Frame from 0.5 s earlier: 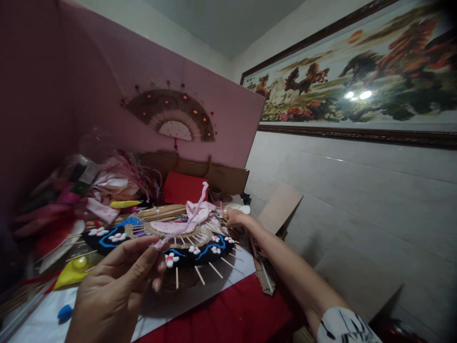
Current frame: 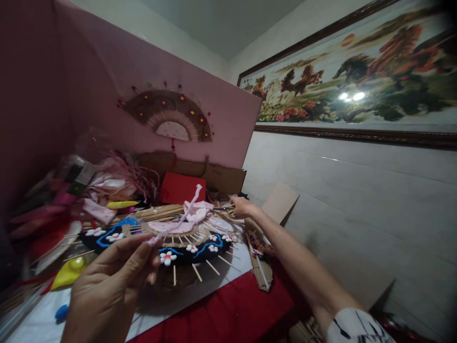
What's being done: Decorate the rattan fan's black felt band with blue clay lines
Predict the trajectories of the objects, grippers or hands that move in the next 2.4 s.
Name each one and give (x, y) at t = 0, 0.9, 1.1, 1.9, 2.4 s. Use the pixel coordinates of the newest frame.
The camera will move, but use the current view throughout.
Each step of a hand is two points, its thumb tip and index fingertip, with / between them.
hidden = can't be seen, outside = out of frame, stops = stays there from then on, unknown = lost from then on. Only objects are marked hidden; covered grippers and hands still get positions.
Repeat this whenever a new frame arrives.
pink clay strip: (184, 218) (214, 207) (223, 213) (221, 202) hidden
gold-handled scissors: (225, 209) (240, 253) (238, 261) (223, 235) (217, 218)
left hand: (160, 245)/(150, 233) (193, 231)/(180, 223) (197, 236)/(185, 232) (205, 216)/(194, 216) (195, 204)/(191, 200)
right hand: (230, 210)/(230, 205) (236, 297)/(242, 255) (230, 302)/(239, 257) (212, 260)/(216, 237) (206, 225)/(215, 228)

